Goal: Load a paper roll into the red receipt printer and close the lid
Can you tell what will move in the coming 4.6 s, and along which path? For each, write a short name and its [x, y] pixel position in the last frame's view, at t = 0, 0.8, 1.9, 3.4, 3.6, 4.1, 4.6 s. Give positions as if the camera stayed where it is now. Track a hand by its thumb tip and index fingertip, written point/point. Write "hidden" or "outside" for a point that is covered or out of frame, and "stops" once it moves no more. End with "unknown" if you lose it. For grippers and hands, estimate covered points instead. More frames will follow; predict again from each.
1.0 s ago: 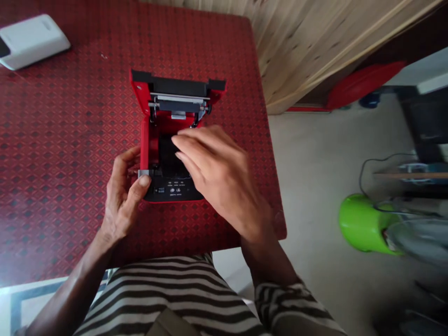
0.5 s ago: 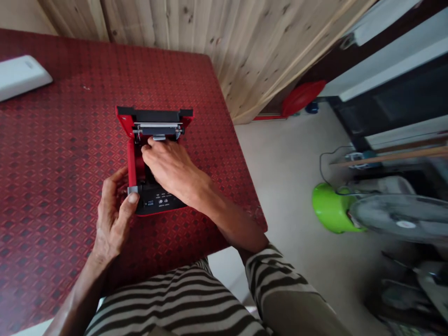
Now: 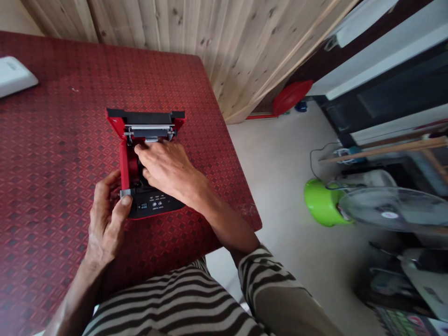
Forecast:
black paper roll with white end: [142, 168] [175, 170] [196, 154] stops
black paper roll with white end: [191, 178] [191, 178] [191, 178] [192, 188] [179, 195] [154, 174] [138, 165]
left hand: [128, 195]/[123, 172] [129, 194]/[123, 171] [128, 193]/[124, 171] [127, 218]/[115, 170] [139, 230]/[131, 188] [145, 221]/[141, 223] [145, 206]/[143, 207]
right hand: [146, 158]/[136, 155] [174, 183]/[166, 168] [193, 164]/[198, 144] [191, 208]/[181, 180] [180, 211]/[167, 181] [166, 182]/[159, 166] [156, 168]/[146, 161]

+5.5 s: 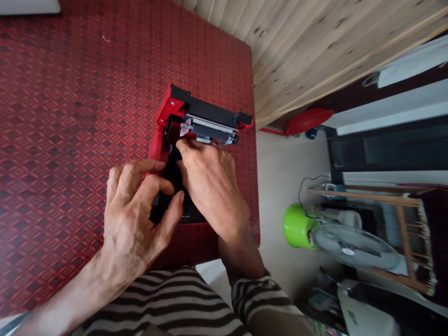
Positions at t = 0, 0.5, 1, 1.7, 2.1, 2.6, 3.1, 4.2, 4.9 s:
black paper roll with white end: [176, 157] [177, 158] [182, 163] [193, 163] [193, 161] [195, 162] [192, 162] [199, 167] hidden
red and black receipt printer lid: [209, 114] [209, 114] [209, 114] [209, 114] [209, 114] [209, 114] [209, 114] [209, 114] [194, 154]
left hand: [175, 193]/[172, 193] [175, 194]/[175, 188] [171, 196]/[175, 187] [173, 179]/[180, 153] [173, 172]/[182, 142] [185, 163]/[182, 143] [182, 157]/[175, 141] unknown
right hand: [186, 156]/[177, 155] [190, 160]/[175, 148] [188, 205]/[178, 196] [198, 213]/[193, 202] [200, 212]/[194, 200] [200, 209]/[197, 197] [200, 210]/[198, 198] [204, 214]/[197, 207] [194, 222]/[188, 214]

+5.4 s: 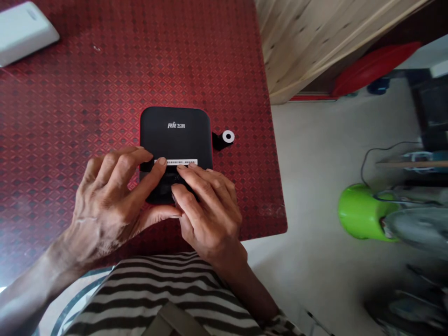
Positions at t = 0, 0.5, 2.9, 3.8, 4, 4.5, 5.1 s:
black paper roll with white end: [226, 139] [226, 139] [226, 139] [226, 139] [226, 139] [253, 126] [192, 169]
black paper roll with white end: hidden hidden [166, 141] [224, 161] stops
red and black receipt printer lid: [176, 136] [175, 87] stops
right hand: [184, 196]/[171, 189] [216, 204]/[217, 194] [169, 140]/[158, 139] [221, 170]/[222, 153] [240, 161]/[240, 145] [237, 142]/[243, 124] [184, 197]/[192, 172]

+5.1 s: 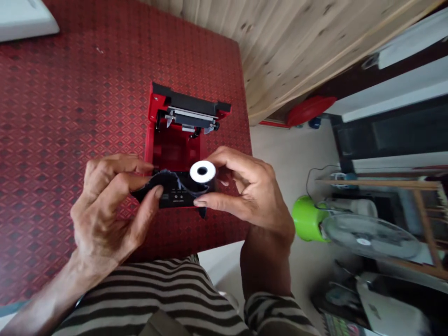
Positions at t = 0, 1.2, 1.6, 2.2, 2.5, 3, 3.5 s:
black paper roll with white end: [202, 175] [169, 160] [174, 156] stops
red and black receipt printer lid: [190, 105] [190, 105] [190, 105] [190, 105] [193, 133] [182, 144] [180, 146]
left hand: [157, 195]/[159, 190] [166, 218]/[167, 230] [130, 183]/[134, 192] unknown
right hand: [194, 201]/[203, 178] [175, 151]/[170, 156] [171, 181]/[171, 163] [187, 187]/[180, 183] [187, 193]/[180, 186] [183, 193]/[176, 185] [180, 196]/[178, 180]

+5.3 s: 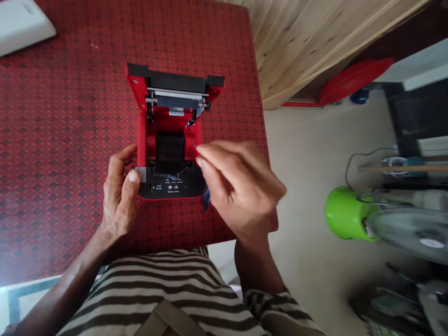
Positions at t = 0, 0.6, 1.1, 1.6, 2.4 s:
black paper roll with white end: [170, 147] [161, 144] [165, 143] [249, 117] [220, 134]
right hand: [204, 160]/[194, 152] [169, 142]/[158, 139] [168, 150]/[163, 140] [235, 124]/[247, 115] [224, 168]/[223, 156]

